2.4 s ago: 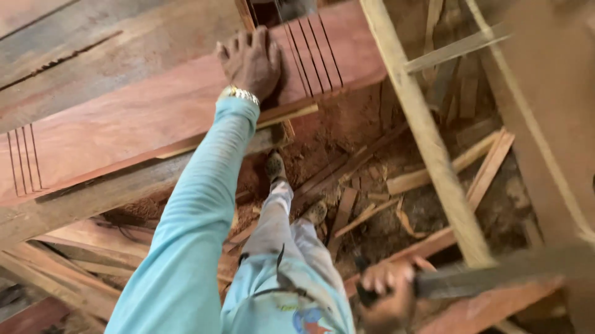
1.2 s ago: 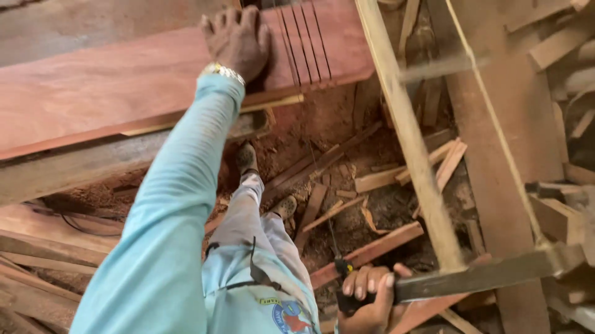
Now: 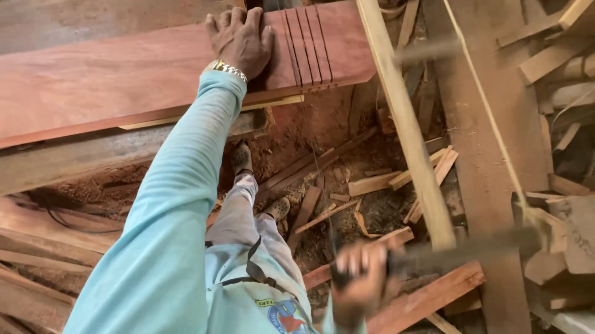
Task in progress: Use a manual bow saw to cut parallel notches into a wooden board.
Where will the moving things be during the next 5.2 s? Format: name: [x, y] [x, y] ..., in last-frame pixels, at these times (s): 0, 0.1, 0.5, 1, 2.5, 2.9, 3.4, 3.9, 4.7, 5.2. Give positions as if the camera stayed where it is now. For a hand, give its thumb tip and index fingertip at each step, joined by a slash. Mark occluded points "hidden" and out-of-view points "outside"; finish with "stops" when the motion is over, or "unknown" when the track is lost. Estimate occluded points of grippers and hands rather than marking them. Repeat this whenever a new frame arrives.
wooden-framed bow saw: [400, 102] [395, 121] [391, 68] [383, 56] [387, 84] [369, 31] [379, 85] [394, 130] [382, 80] [394, 121]
reddish notched wooden board: [163, 76] [165, 77] [162, 76] [158, 79] [156, 78] [149, 77] [147, 78] [153, 77] [148, 73] [153, 73]
right hand: [384, 259]/[391, 244] [379, 264]/[384, 251] [367, 179]/[380, 167] [356, 158]/[361, 151] [359, 227]/[379, 214] [342, 132]/[352, 127] [368, 217]/[351, 239] [397, 270]/[378, 287] [371, 203]/[361, 218] [388, 268]/[377, 283]

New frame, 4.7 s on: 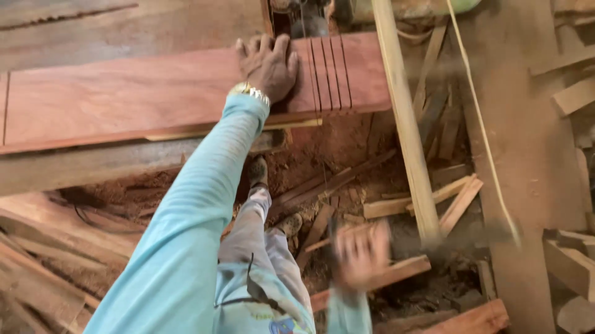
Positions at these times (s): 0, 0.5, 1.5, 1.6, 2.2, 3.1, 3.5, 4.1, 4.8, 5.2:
wooden-framed bow saw: [405, 111] [416, 152] [395, 68] [402, 95] [402, 83] [418, 155] [411, 88] [410, 79] [414, 102] [399, 80]
right hand: [388, 233]/[376, 248] [402, 304]/[389, 319] [384, 154]/[365, 173] [390, 214]/[375, 232] [381, 182]/[361, 202] [402, 303]/[388, 311] [390, 196]/[370, 213] [385, 184]/[375, 196] [389, 232]/[380, 243] [370, 185]/[367, 195]

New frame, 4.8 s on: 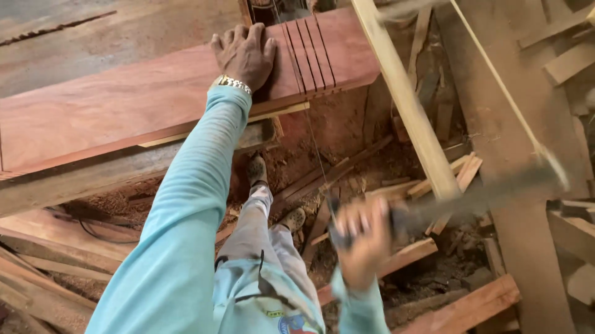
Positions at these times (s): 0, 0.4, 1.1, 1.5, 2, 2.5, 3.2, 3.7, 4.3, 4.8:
wooden-framed bow saw: [394, 74] [380, 56] [371, 39] [405, 121] [390, 78] [371, 40] [382, 65] [375, 54] [369, 53] [387, 84]
right hand: [383, 207]/[374, 218] [362, 164]/[359, 175] [354, 136]/[357, 134] [404, 273]/[405, 263] [388, 235]/[390, 220] [356, 137]/[367, 130] [366, 182]/[381, 169] [361, 155]/[368, 148] [355, 149]/[362, 142] [383, 224]/[388, 218]

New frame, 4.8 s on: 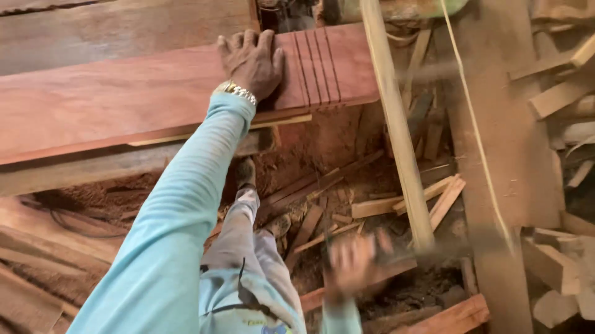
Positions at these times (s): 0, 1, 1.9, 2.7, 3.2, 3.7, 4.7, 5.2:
wooden-framed bow saw: [395, 111] [406, 114] [390, 112] [379, 66] [389, 115] [403, 141] [390, 64] [377, 52]
right hand: [379, 249]/[385, 244] [387, 265]/[405, 247] [371, 252]/[366, 242] [357, 175]/[371, 169] [372, 241]/[374, 234] [386, 292]/[395, 284] [368, 191]/[388, 181] [358, 173]/[368, 170]

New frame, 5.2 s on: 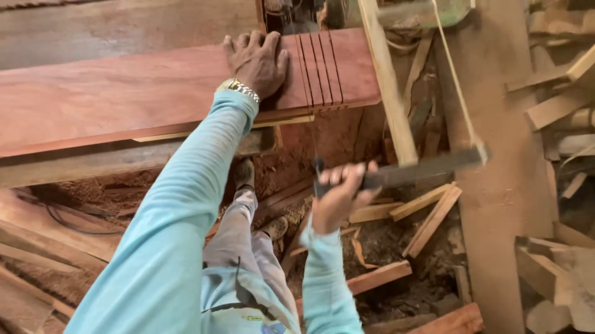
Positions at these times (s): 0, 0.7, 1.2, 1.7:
wooden-framed bow saw: [385, 60] [385, 48] [388, 79] [401, 125]
reddish notched wooden board: [170, 93] [172, 94] [182, 89] [181, 85]
right hand: [363, 176]/[373, 173] [364, 155]/[380, 150] [373, 197]/[384, 190] [375, 264]/[391, 256]

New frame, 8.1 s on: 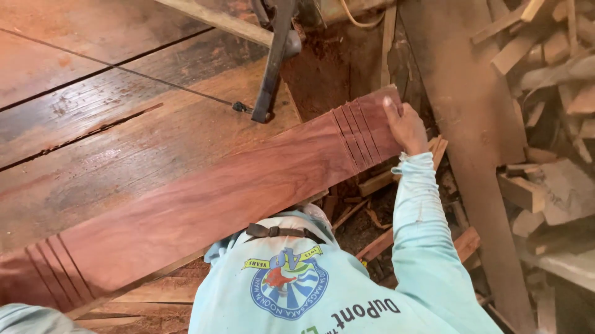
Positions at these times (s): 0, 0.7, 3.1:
reddish notched wooden board: [209, 204] [221, 211] [210, 199]
left hand: [25, 261]/[8, 255] [167, 187]/[163, 184] outside
right hand: [390, 97]/[395, 109] [376, 168]/[366, 154] [255, 94]/[279, 95]

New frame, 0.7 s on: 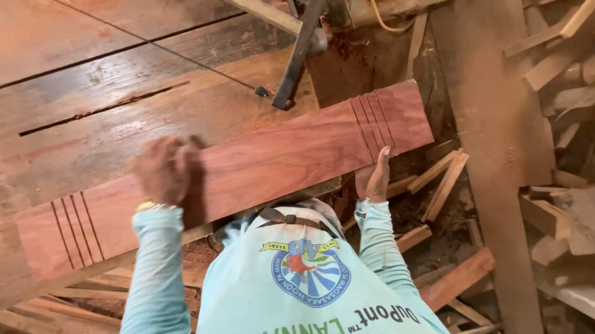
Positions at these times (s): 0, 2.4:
left hand: [184, 148]/[180, 146] [20, 219]/outside
right hand: [391, 151]/[382, 140] [277, 67]/[300, 71]

